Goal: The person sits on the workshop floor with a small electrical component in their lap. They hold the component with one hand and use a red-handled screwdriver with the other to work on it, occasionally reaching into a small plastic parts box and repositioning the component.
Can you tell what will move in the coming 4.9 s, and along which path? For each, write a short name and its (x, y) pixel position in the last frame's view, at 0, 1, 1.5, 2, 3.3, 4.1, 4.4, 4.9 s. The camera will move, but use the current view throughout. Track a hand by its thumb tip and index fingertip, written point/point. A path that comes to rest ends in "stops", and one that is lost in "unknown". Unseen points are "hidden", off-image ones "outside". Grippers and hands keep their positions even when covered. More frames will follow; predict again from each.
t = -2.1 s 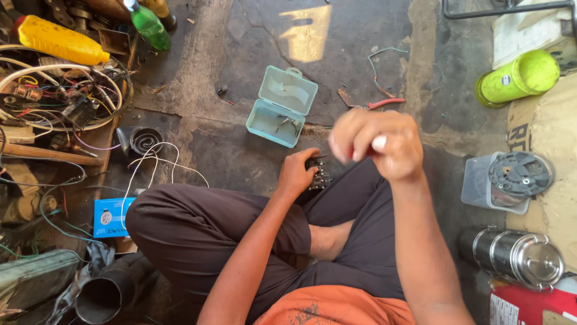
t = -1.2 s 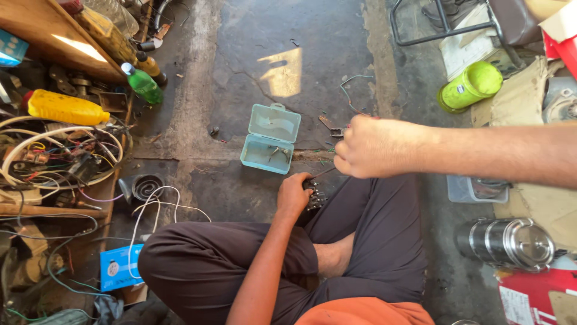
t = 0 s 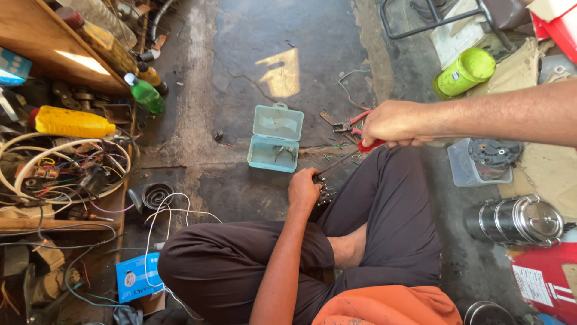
red-handled screwdriver: (352, 153) (345, 159) (341, 164) (342, 162) (344, 157) (353, 165) stops
right hand: (366, 150)/(363, 143) (363, 152)/(355, 145) (376, 160)/(367, 156) (375, 163)/(364, 153) (360, 152)/(353, 146) (395, 164)/(368, 157) (393, 165)/(370, 156) (398, 167)/(371, 159)

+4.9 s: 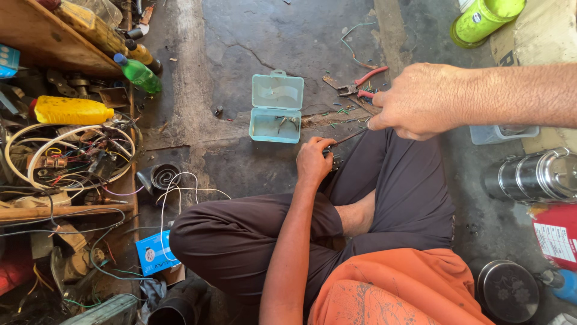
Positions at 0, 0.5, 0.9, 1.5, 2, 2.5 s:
red-handled screwdriver: (358, 134) (369, 126) (371, 119) (359, 118) stops
left hand: (331, 155)/(334, 143) (339, 145)/(334, 141) (344, 137)/(339, 136) (336, 136)/(331, 134) stops
right hand: (406, 129)/(377, 123) (377, 116)/(382, 105) (397, 74)/(392, 66) (384, 94)/(379, 72) (381, 90)/(378, 70) (384, 90)/(378, 66)

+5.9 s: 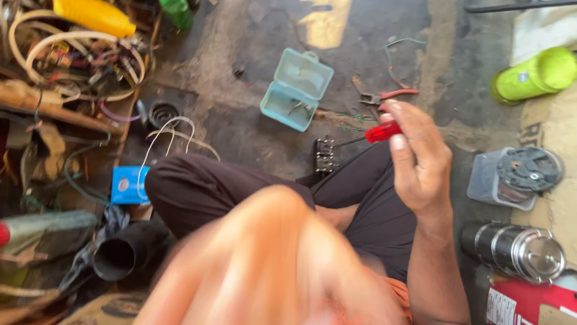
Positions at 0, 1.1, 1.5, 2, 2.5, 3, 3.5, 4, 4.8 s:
left hand: outside (331, 160)/(337, 144) (335, 150)/(339, 143) (338, 148)/(338, 142) (336, 148)/(337, 143) (338, 147)/(338, 143) (336, 151)/(338, 143) (336, 148)/(337, 144) (334, 155)/(338, 144)
right hand: (398, 135)/(393, 107) (394, 133)/(420, 132) (418, 142)/(396, 131) (413, 144)/(399, 132) (390, 140)/(402, 140) (417, 146)/(401, 133) (392, 138)/(387, 131) (411, 147)/(400, 141) (408, 151)/(397, 144)

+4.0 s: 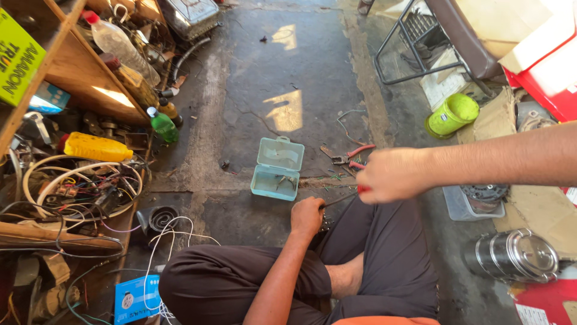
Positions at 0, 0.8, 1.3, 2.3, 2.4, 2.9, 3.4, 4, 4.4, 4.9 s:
right hand: (387, 189)/(376, 187) (385, 193)/(374, 190) (390, 192)/(377, 187) (390, 190)/(373, 185) (388, 195)/(377, 187) (384, 193)/(374, 184) (371, 198)/(360, 189) (380, 193)/(368, 185) (365, 197)/(369, 191) (387, 197)/(376, 191)

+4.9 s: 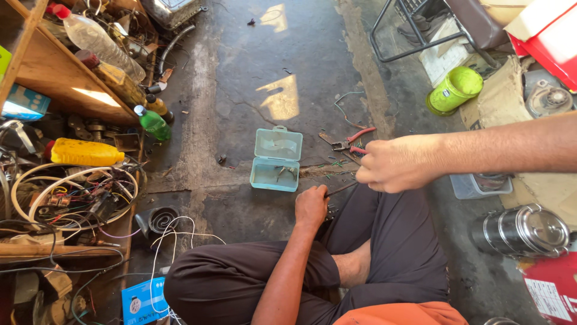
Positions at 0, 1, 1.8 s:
left hand: (329, 199)/(324, 194) (329, 211)/(326, 193) (328, 212)/(324, 194)

